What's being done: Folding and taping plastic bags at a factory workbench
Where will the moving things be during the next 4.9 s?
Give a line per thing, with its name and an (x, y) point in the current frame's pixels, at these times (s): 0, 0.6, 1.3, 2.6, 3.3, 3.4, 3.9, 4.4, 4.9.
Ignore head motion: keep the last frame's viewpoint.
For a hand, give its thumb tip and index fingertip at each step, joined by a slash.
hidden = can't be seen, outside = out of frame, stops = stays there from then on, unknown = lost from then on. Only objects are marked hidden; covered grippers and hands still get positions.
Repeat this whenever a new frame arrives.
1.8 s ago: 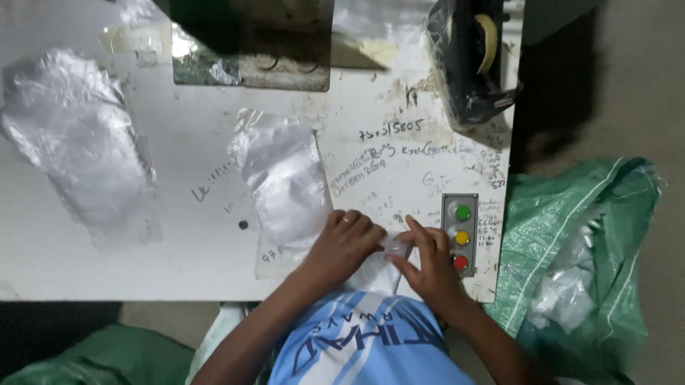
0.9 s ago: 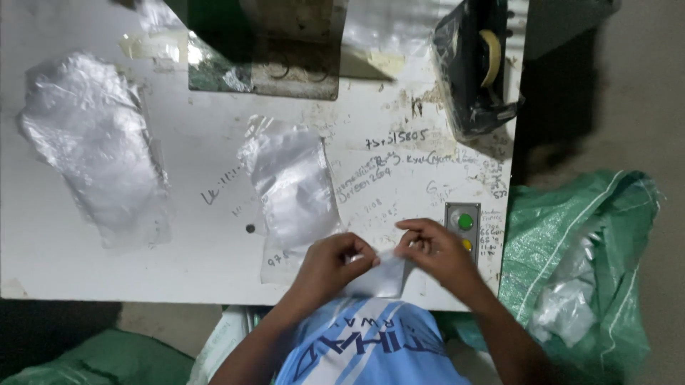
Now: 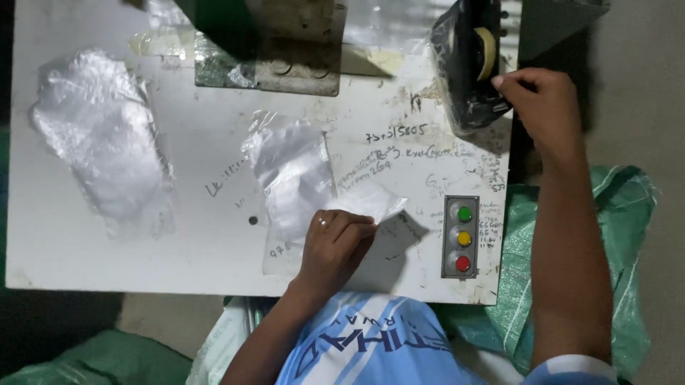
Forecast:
bundle of translucent plastic bags: (291, 176) (291, 176) (291, 176) (312, 202) (355, 287) (363, 291) (351, 249) (378, 242) (385, 238)
clear plastic wrapper bag: hidden hidden hidden hidden hidden hidden hidden (124, 182) (149, 192)
left hand: (374, 227)/(370, 229) (380, 227)/(374, 229) (389, 225)/(384, 231) (306, 196)/(294, 188) (343, 278)/(319, 310) (348, 263)/(336, 291) (345, 255)/(335, 236) (132, 211)/(138, 226) (134, 220)/(142, 223)
right hand: (496, 81)/(496, 79) (516, 75)/(517, 76) (484, 157)/(498, 139) (425, 223)/(448, 193) (378, 344)/(372, 263) (364, 302)/(360, 290) (341, 259)/(344, 239) (377, 241)/(379, 231) (375, 238)/(378, 231)

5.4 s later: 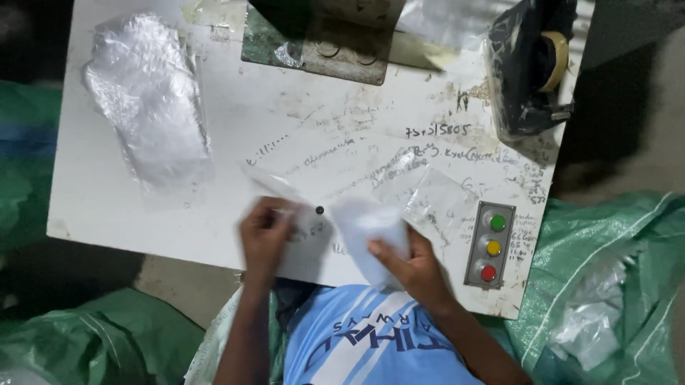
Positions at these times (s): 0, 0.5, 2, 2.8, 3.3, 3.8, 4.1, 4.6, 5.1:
bundle of translucent plastic bags: (372, 237) (352, 245) (369, 222) (371, 258) (373, 260) (338, 210) (357, 210) (390, 204) (468, 291)
clear plastic wrapper bag: (280, 192) (338, 213) (369, 216) (371, 258) (373, 260) (338, 210) (357, 210) (390, 204) (468, 291)
left hand: (294, 210)/(289, 209) (328, 207)/(335, 229) (367, 201)/(365, 177) (361, 238)/(356, 231) (362, 239)/(352, 237) (343, 230)/(337, 237) (364, 237)/(359, 242) (394, 236)/(393, 241) (458, 284)/(454, 276)
right hand: (367, 251)/(374, 240) (369, 253)/(351, 233) (358, 258)/(360, 227) (374, 237)/(377, 229) (380, 237)/(379, 224) (561, 86)/(562, 104) (558, 143)/(559, 159) (409, 231)/(415, 247) (462, 298)/(470, 268)

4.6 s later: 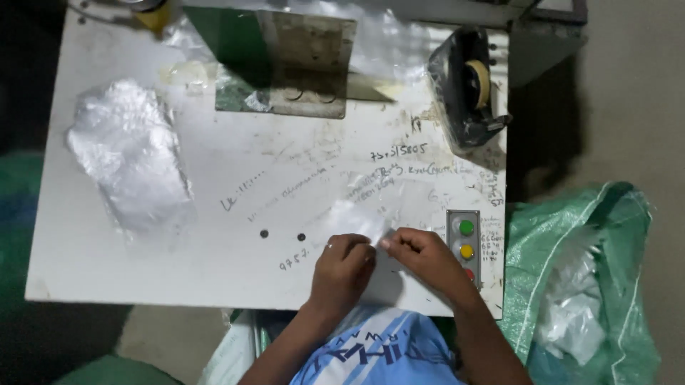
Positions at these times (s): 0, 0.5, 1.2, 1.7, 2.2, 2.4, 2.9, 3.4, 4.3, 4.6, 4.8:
bundle of translucent plastic bags: (362, 222) (445, 293) hidden hidden hidden hidden hidden hidden hidden hidden hidden
single clear plastic bag: (383, 198) (383, 198) (344, 195) (285, 144) (298, 152) (298, 152) hidden hidden hidden hidden hidden
clear plastic wrapper bag: (362, 222) (445, 293) hidden hidden hidden hidden hidden hidden hidden hidden hidden
bundle of translucent plastic bags: hidden hidden (385, 48) (385, 48) (378, 31) (373, 42) (409, 167) (426, 211) (382, 281) (375, 272) (375, 251)
bundle of translucent plastic bags: hidden hidden hidden hidden (184, 18) (186, 5) (297, 186) (303, 179) stops
left hand: (370, 251)/(369, 256) (430, 283)/(426, 278) (332, 227)/(337, 221) (246, 124)/(244, 104) outside/(192, 22) outside (288, 169)/(283, 144) (405, 219)/(408, 218) (363, 309)/(331, 331) (358, 262)/(345, 244) (375, 261)/(376, 266)
right hand: (383, 244)/(391, 259) (443, 303)/(446, 274) (403, 221)/(402, 218) (411, 129)/(407, 134) (368, 35)/(420, 9) (365, 54)/(380, 49) (411, 183)/(430, 179) (447, 226)/(430, 210) (415, 280)/(414, 270) (390, 280)/(390, 284) (374, 265)/(385, 252)

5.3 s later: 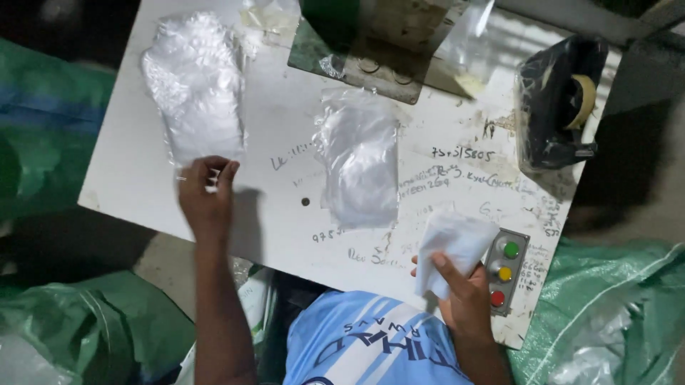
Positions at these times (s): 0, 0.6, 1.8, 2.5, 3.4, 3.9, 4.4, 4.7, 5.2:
bundle of translucent plastic bags: (454, 251) (438, 251) (428, 285) (442, 246) (426, 263) (414, 265) (436, 266) (452, 219) (455, 228)
clear plastic wrapper bag: (203, 123) (250, 145) (401, 225) (435, 244) (420, 265) (409, 269) (425, 269) (439, 218) (443, 228)
left hand: (233, 165)/(225, 166) (259, 172)/(259, 164) (452, 270)/(444, 266) (431, 233)/(435, 211) (412, 256)/(413, 250) (401, 250)/(401, 246) (423, 259)/(415, 254) (442, 247)/(439, 253) (452, 259)/(449, 263)
right hand: (437, 258)/(442, 240) (427, 256)/(432, 242) (436, 256)/(429, 248) (427, 266)/(452, 241) (423, 271)/(458, 226) (426, 261)/(429, 240) (476, 231)/(478, 219) (587, 118)/(578, 138) (560, 202)/(554, 223)

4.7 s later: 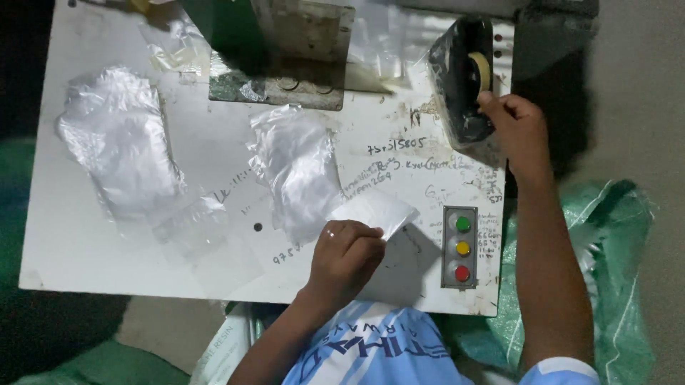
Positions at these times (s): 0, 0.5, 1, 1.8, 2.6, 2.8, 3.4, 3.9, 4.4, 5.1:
bundle of translucent plastic bags: (375, 214) (384, 222) (435, 251) hidden hidden hidden hidden hidden hidden hidden
bundle of translucent plastic bags: (295, 171) (295, 171) (295, 171) (333, 211) (367, 258) (364, 254) (385, 244) (343, 262) (369, 249) (364, 259)
clear plastic wrapper bag: (375, 214) (384, 222) (435, 251) hidden hidden hidden hidden hidden hidden hidden
clear plastic wrapper bag: (209, 244) (209, 244) (209, 244) (209, 244) (209, 244) (209, 244) (212, 247) (306, 245) (347, 232) (361, 246)
left hand: (384, 241)/(382, 246) (400, 248)/(397, 253) (421, 241)/(407, 238) (328, 198)/(307, 194) (345, 254)/(328, 239) (357, 256)/(361, 253) (228, 267)/(225, 275) (330, 257)/(333, 253) (340, 233)/(345, 245) (362, 239)/(354, 237)
right hand: (483, 90)/(484, 109) (482, 171)/(484, 190) (428, 238)/(447, 219) (435, 236)/(465, 204) (386, 252)/(381, 242) (359, 268)/(377, 240) (377, 244)/(372, 235) (337, 269)/(336, 249) (361, 252)/(368, 241) (364, 243)/(366, 219)

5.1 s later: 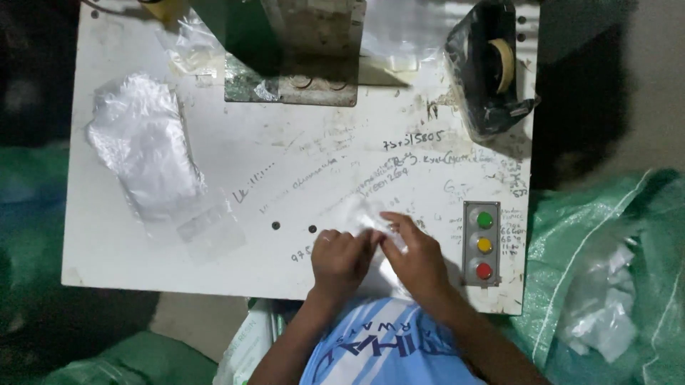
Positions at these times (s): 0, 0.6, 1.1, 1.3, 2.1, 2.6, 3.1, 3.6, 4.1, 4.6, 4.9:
bundle of translucent plastic bags: (380, 257) (378, 220) (366, 208) (372, 239) (386, 263) (385, 267) (351, 216) (366, 221) (393, 231) (391, 251) (611, 219)
clear plastic wrapper bag: (377, 244) (376, 219) (365, 207) (370, 238) (385, 260) (384, 264) (351, 217) (366, 221) (392, 233) (389, 252) (611, 218)
left hand: (378, 236)/(370, 234) (392, 246)/(394, 238) (373, 229)/(367, 197) (362, 216)/(372, 194) (376, 251)/(372, 241) (372, 246)/(365, 242) (353, 243)/(344, 247) (376, 251)/(374, 253) (391, 244)/(385, 246) (378, 240)/(371, 224) (390, 241)/(388, 227)
right hand: (380, 241)/(382, 215) (413, 212)/(402, 211) (377, 214)/(391, 194) (387, 208)/(376, 194) (391, 254)/(392, 244) (391, 243)/(393, 237) (522, 88)/(532, 89) (509, 153)/(510, 170) (400, 233)/(419, 251) (383, 246)/(403, 223) (607, 230)/(638, 246)

